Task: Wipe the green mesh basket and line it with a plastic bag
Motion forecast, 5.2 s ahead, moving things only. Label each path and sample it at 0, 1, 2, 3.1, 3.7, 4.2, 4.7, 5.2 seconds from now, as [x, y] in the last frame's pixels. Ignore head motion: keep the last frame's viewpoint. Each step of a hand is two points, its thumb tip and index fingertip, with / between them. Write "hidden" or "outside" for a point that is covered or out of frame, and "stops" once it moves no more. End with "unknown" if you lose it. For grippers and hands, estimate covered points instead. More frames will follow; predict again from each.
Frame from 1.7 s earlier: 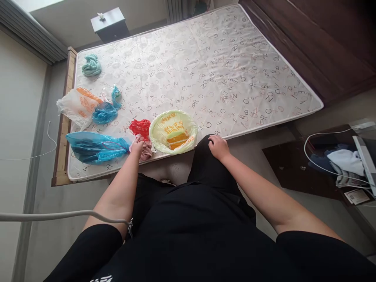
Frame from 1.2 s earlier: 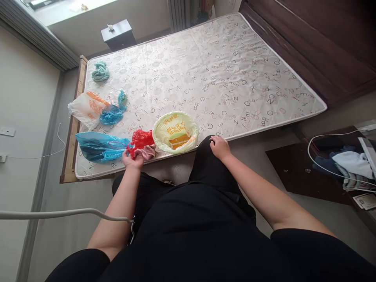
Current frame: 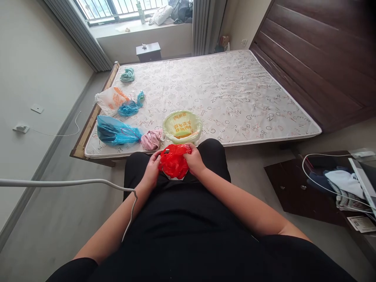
red plastic bag: [174, 161] [174, 129] [156, 156] [181, 137] stops
left hand: [163, 156]/[162, 152] [143, 161]/[136, 150] [154, 146]/[161, 146] [128, 165]/[131, 165] stops
right hand: [182, 154]/[183, 147] [175, 123]/[172, 117] [146, 157]/[145, 152] [173, 132]/[174, 130] [210, 126]/[209, 127] [203, 129]/[203, 129] [204, 128]/[204, 130] [202, 132]/[205, 129]

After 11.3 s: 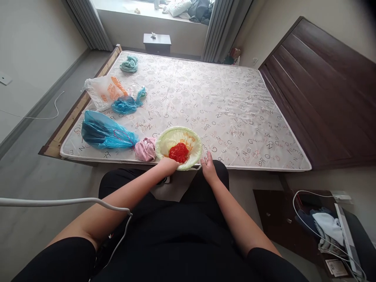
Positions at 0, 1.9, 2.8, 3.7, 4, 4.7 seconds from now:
left hand: [179, 170]/[180, 166] [160, 148]/[162, 147] [159, 148]/[162, 148] [148, 138]/[149, 140] [160, 137]/[160, 142] [160, 137]/[163, 141]
right hand: [201, 159]/[208, 150] [199, 155]/[199, 152] [201, 154]/[200, 153] [221, 144]/[215, 146] [205, 142]/[200, 138] [208, 136]/[202, 131]

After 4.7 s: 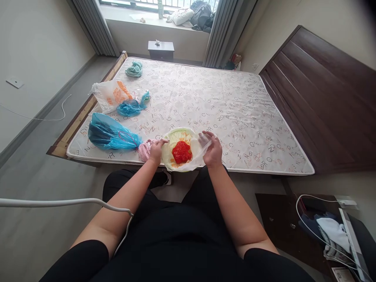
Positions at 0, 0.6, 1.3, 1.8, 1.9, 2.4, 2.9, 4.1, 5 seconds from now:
white plastic bag with orange print: [183, 149] [178, 147] [178, 146] [181, 150] [183, 151] [182, 158] [185, 156] [185, 162] [180, 158]
left hand: [164, 139]/[167, 142] [134, 127]/[140, 132] [131, 129]/[135, 128] [151, 123]/[157, 118] [164, 125]/[173, 123] [186, 144]/[187, 148] [185, 152]/[188, 151] [183, 147]/[182, 153] [181, 146]/[180, 148]
right hand: [211, 137]/[205, 133] [206, 144]/[201, 142] [220, 132]/[217, 139] [206, 133]/[208, 124] [192, 137]/[196, 123] [185, 142]/[186, 128] [189, 139]/[194, 131] [184, 144]/[184, 143] [181, 154]/[179, 156]

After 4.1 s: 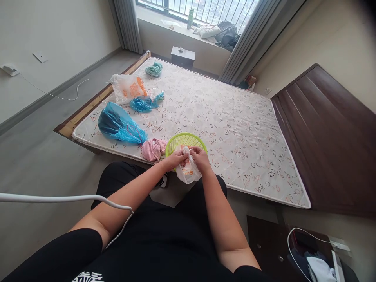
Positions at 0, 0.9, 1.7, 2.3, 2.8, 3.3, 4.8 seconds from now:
white plastic bag with orange print: [188, 168] [184, 163] [186, 165] [188, 156] [187, 152] [184, 154] hidden
left hand: [191, 153]/[187, 159] [187, 152]/[186, 153] [185, 161]/[189, 162] [174, 155]/[176, 158] [165, 152]/[167, 155] [169, 161]/[170, 154] [120, 169]/[124, 167]
right hand: [191, 150]/[191, 149] [185, 159]/[183, 160] [188, 156]/[189, 154] [215, 147]/[217, 151] [222, 153]/[224, 157] [189, 163]/[189, 154] unknown

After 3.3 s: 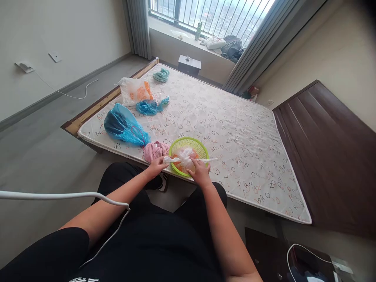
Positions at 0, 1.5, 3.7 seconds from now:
white plastic bag with orange print: [186, 159] hidden [147, 133]
left hand: [171, 165]/[172, 158] [122, 169]/[126, 167] [126, 168]/[131, 166]

